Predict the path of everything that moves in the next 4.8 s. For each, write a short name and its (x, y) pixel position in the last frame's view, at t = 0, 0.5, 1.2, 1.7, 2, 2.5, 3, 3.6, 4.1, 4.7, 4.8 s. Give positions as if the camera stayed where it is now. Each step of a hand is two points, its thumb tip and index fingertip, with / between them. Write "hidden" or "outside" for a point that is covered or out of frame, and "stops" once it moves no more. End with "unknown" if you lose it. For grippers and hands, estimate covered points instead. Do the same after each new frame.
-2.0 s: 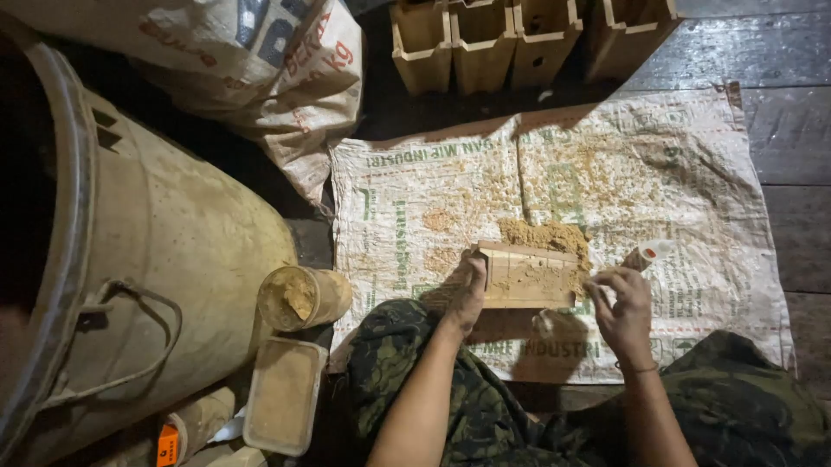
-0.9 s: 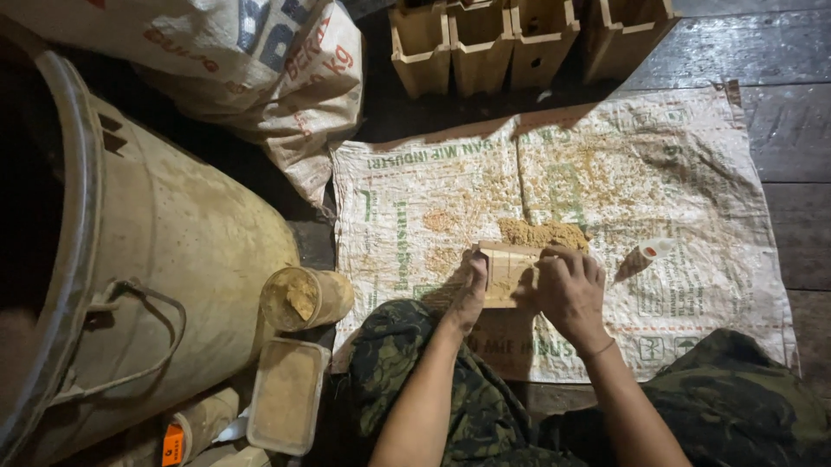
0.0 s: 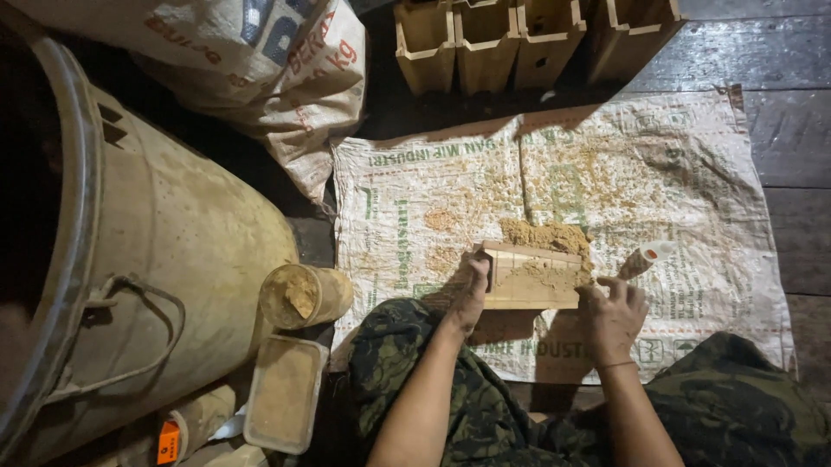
small white glue bottle: (657, 252) (657, 252) (657, 252) (657, 252) (657, 252) (657, 252) (657, 252) (657, 252) (655, 258) (532, 332) (524, 334)
left hand: (473, 261)/(496, 267) (474, 262)/(484, 255) (472, 263)/(517, 260) (469, 267)/(482, 257) (471, 261)/(480, 247) (477, 257)/(485, 246) (487, 240)/(501, 240) (473, 249)/(484, 243) (487, 264)/(505, 253) (465, 265)/(489, 262) (465, 265)/(490, 262)
right hand: (579, 304)/(582, 292) (536, 294)/(539, 301) (502, 322)/(490, 301) (589, 300)/(592, 287) (581, 309)/(582, 291) (536, 279)/(543, 275) (529, 288)/(542, 258) (635, 270)/(676, 273) (642, 260)/(654, 267) (528, 341)/(536, 319) (524, 343)/(529, 321)

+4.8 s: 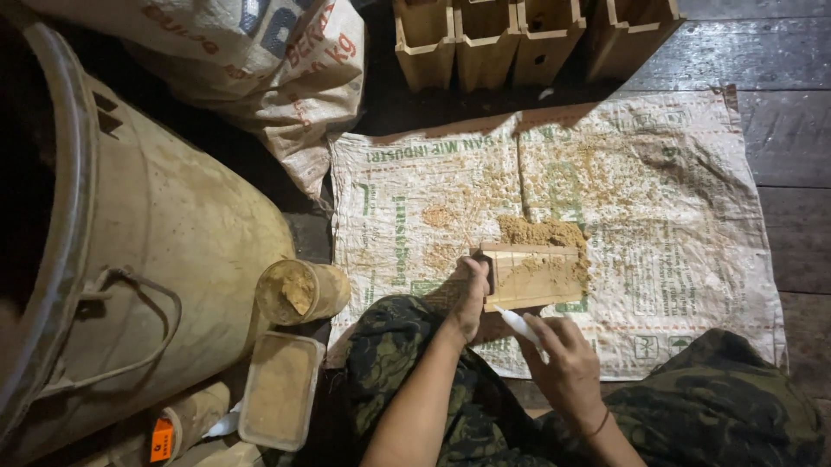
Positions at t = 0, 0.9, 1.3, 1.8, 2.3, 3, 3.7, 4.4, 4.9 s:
small white glue bottle: (523, 328) (508, 332) (506, 332) (515, 330) (530, 327) (551, 326) (571, 321) (587, 322) (598, 317)
left hand: (463, 260)/(487, 257) (462, 262)/(487, 258) (462, 261)/(486, 256) (465, 260)/(486, 256) (466, 260)/(481, 258) (465, 259)/(480, 256) (465, 261)/(481, 253) (469, 260)/(477, 279) (465, 262)/(483, 256)
right hand: (521, 338)/(526, 316) (505, 332)/(508, 323) (509, 336)/(507, 321) (516, 332)/(514, 320) (528, 327)/(530, 318) (541, 326)/(553, 317) (563, 319)/(572, 313) (581, 318)/(587, 314) (593, 315)/(601, 309)

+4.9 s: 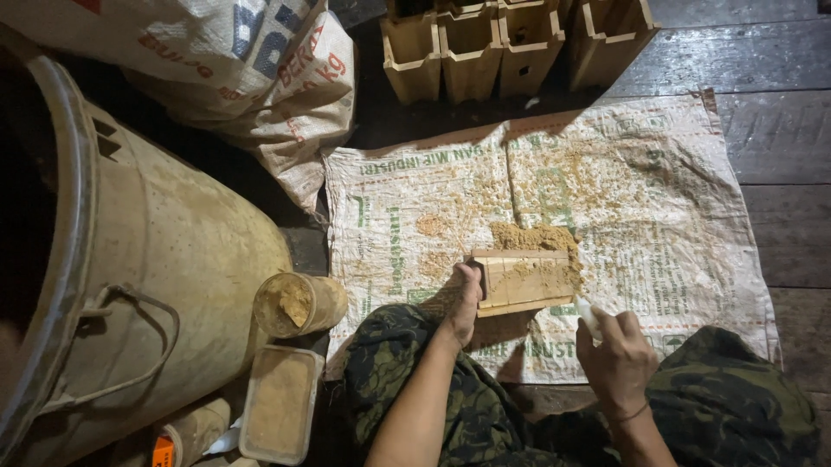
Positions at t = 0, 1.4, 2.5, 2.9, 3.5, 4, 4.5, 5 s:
hollow wooden box: (523, 282) (461, 234) (461, 251) (495, 284) (490, 306) (494, 301) stops
small white glue bottle: (588, 318) (638, 304) (633, 290) stops
left hand: (457, 269)/(476, 263) (464, 272)/(470, 252) (433, 262)/(410, 252) (458, 276)/(460, 260) (473, 306)/(443, 305) (463, 298)/(460, 285) (471, 300)/(463, 278) (470, 304)/(463, 283)
right hand: (585, 317)/(592, 311) (627, 305)/(643, 299) (640, 311)/(683, 286) (539, 304)/(545, 276) (537, 291)/(524, 307) (562, 280)/(561, 268) (533, 288)/(538, 275) (529, 297)/(534, 274)

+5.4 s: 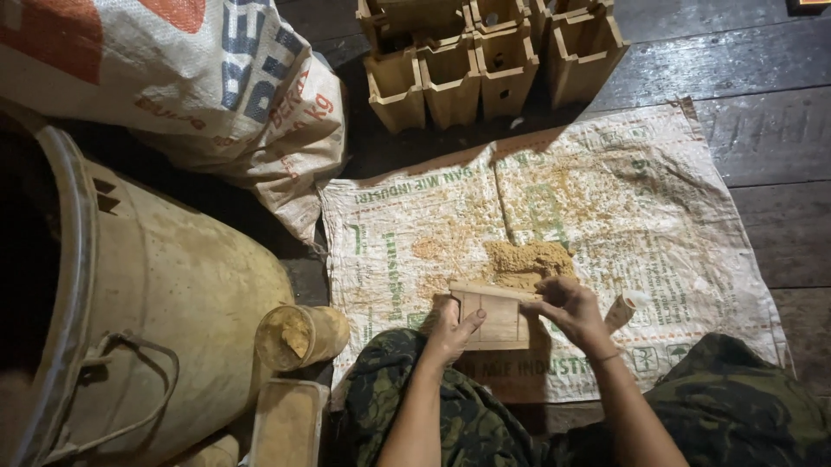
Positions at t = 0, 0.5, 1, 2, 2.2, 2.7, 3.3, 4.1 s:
right hand: (527, 309)/(535, 290) (545, 302)/(544, 282) (526, 295)/(526, 275) (541, 296)/(542, 293) (523, 305)/(528, 295) (520, 289)/(526, 285) (521, 289)/(519, 272) (525, 291)/(522, 295)

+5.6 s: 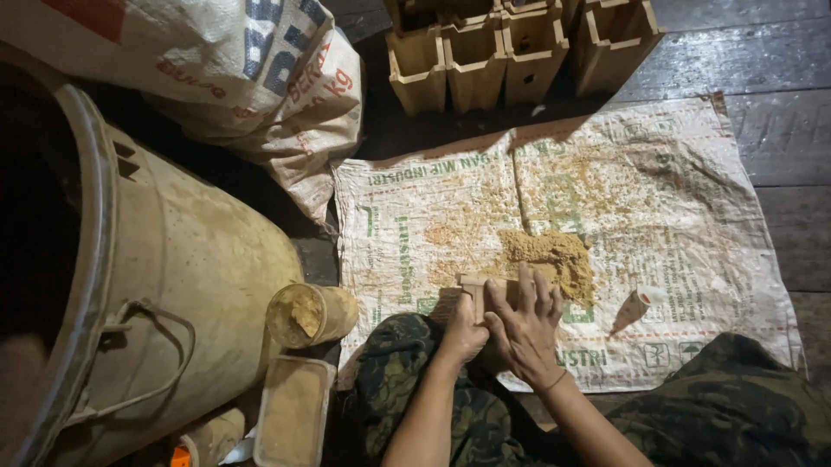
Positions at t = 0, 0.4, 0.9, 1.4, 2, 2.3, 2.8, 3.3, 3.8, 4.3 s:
hollow wooden box: (496, 292) (510, 312) (527, 324) (522, 309) (522, 310) (513, 305) (523, 315) (519, 311) (519, 317) (518, 318)
left hand: (486, 321)/(478, 309) (492, 323)/(475, 301) (522, 340)/(500, 311) (516, 334)/(508, 312) (526, 330)/(514, 298) (525, 328)/(516, 299) (519, 334)/(507, 318) (507, 341)/(504, 319) (521, 334)/(501, 325) (523, 340)/(501, 332)
right hand: (489, 314)/(489, 279) (579, 278)/(580, 267) (580, 276)/(585, 286) (502, 326)/(502, 289) (504, 330)/(498, 295) (499, 332)/(487, 304) (517, 328)/(511, 292) (510, 333)/(498, 311) (525, 335)/(521, 300) (533, 324)/(527, 301)

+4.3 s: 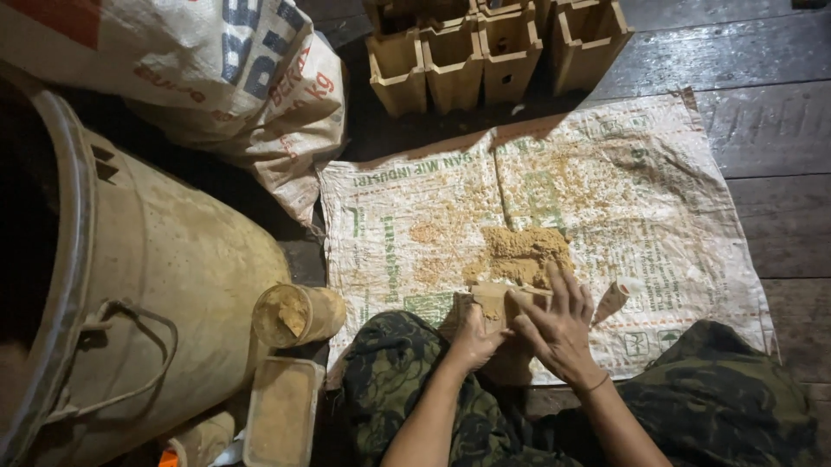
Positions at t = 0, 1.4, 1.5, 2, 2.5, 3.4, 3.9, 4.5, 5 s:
left hand: (510, 334)/(488, 327) (515, 332)/(491, 319) (517, 334)/(494, 319) (513, 336)/(490, 321) (513, 333)/(489, 321) (521, 337)/(497, 324) (501, 332)/(495, 300) (521, 330)/(494, 322) (514, 329)/(490, 320)
right hand: (517, 318)/(510, 295) (544, 300)/(548, 285) (548, 288)/(554, 276) (541, 298)/(545, 289) (538, 298)/(538, 269) (539, 282)/(533, 267) (485, 327)/(476, 307) (554, 275)/(557, 272) (546, 297)/(543, 287)

